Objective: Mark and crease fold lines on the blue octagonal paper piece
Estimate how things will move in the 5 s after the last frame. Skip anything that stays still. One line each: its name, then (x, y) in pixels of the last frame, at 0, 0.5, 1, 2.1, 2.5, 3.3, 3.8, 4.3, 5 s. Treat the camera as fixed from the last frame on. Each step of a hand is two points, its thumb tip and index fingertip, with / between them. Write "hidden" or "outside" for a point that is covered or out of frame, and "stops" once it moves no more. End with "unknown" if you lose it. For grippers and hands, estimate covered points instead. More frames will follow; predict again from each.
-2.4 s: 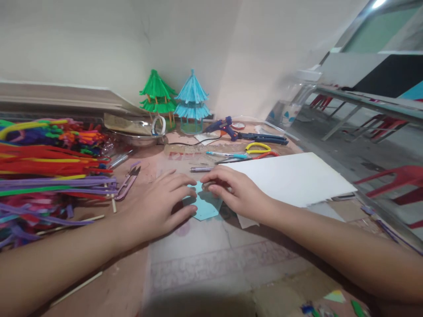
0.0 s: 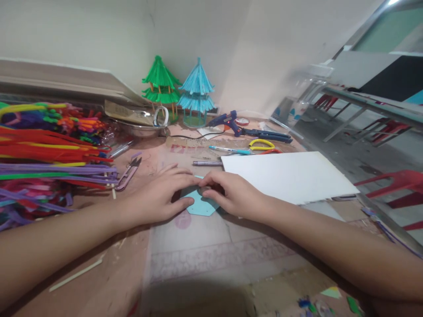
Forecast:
left hand: (194, 199)/(203, 187) (195, 199)/(203, 183) (195, 200)/(203, 184) (192, 199)/(202, 182) (192, 200)/(201, 183) (191, 208)/(204, 186) (189, 206)/(205, 183) (189, 207)/(203, 184) (183, 207)/(201, 185)
right hand: (203, 192)/(199, 192) (207, 207)/(205, 211) (207, 207)/(205, 212) (204, 193)/(200, 193) (206, 203)/(202, 206) (208, 207)/(203, 211) (205, 192)/(199, 193) (210, 196)/(205, 199) (205, 190)/(199, 191)

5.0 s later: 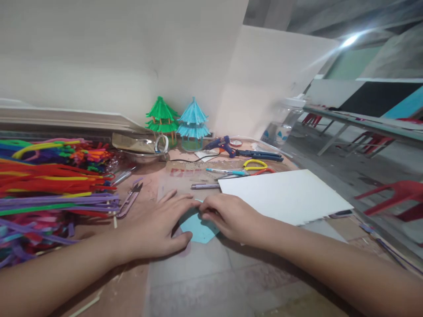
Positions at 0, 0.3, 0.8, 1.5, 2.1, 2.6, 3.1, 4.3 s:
light blue octagonal paper: (200, 224) (201, 222) (201, 222) (202, 222) (202, 221) (200, 216) (200, 215) (203, 226)
small metal marking tool: hidden hidden hidden hidden (211, 201) (208, 218) hidden (215, 194)
left hand: (185, 232)/(202, 208) (189, 232)/(202, 206) (190, 232)/(202, 206) (190, 232)/(203, 207) (198, 230)/(197, 209) (197, 227)/(204, 208) (197, 227)/(206, 216) (192, 232)/(210, 225)
right hand: (206, 213)/(200, 215) (215, 219)/(211, 226) (213, 222)/(210, 228) (216, 224)/(212, 230) (214, 202)/(211, 201) (210, 217)/(205, 219) (206, 220)/(197, 230) (216, 194)/(208, 190)

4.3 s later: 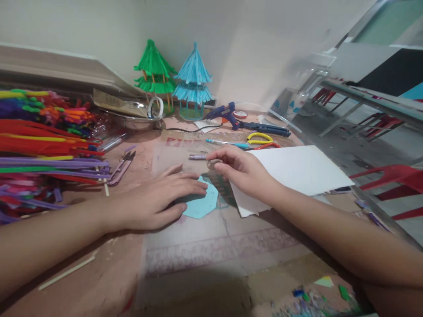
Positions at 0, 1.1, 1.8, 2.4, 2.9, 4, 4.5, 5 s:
small metal marking tool: (212, 165) (203, 185) (206, 199) (206, 202) (200, 190) (203, 194) (202, 191) (203, 189)
left hand: (186, 202)/(205, 196) (191, 201)/(193, 196) (188, 202)/(198, 183) (188, 203)/(200, 185) (188, 204)/(201, 185) unknown
right hand: (214, 165)/(205, 161) (203, 186)/(202, 186) (206, 197)/(207, 200) (208, 200)/(208, 204) (203, 190)/(202, 191) (208, 194)/(201, 196) (205, 191)/(204, 193) (206, 189)/(204, 191)

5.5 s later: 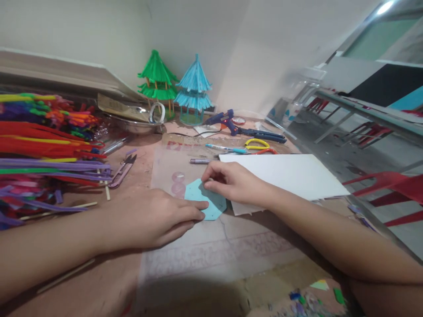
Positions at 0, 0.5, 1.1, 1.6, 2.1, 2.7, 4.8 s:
small metal marking tool: (203, 186) hidden hidden hidden (206, 176) hidden (210, 171)
left hand: (191, 222)/(199, 223) (191, 222)/(199, 223) (190, 222)/(199, 223) (191, 221)/(202, 221) (190, 215)/(201, 209) stops
right hand: (203, 186)/(203, 187) (201, 180)/(199, 180) (203, 186)/(198, 189) (200, 190)/(195, 194) (207, 177)/(204, 178) (203, 181)/(198, 186) (218, 172)/(202, 175)

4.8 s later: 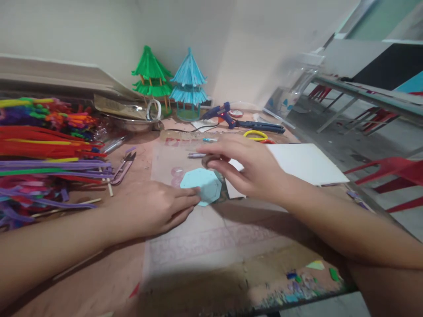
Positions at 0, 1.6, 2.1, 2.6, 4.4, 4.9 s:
light blue octagonal paper: (200, 187) (202, 186) (196, 178) (197, 182) hidden hidden
left hand: (190, 208)/(198, 201) (191, 207)/(195, 206) (185, 197)/(192, 196) (193, 204)/(191, 192) unknown
right hand: (213, 163)/(199, 167) (206, 168)/(201, 172) unknown

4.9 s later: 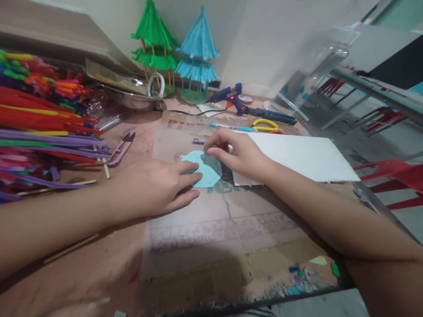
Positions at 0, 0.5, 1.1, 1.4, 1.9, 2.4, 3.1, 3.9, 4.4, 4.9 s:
white rectangular board: (291, 158) (291, 158) (291, 158) (291, 158) (291, 158) (291, 158) (303, 154) stops
small metal marking tool: (206, 151) (203, 154) (210, 139) (207, 146) (199, 163) (212, 135) (211, 142) (200, 164) (202, 156) (201, 160)
right hand: (208, 148)/(206, 149) (205, 155)/(205, 156) (211, 139)/(206, 140) (212, 137)/(210, 126) (199, 165)/(199, 160) (214, 131)/(214, 141) (212, 141)/(209, 138) (201, 162)/(201, 162) stops

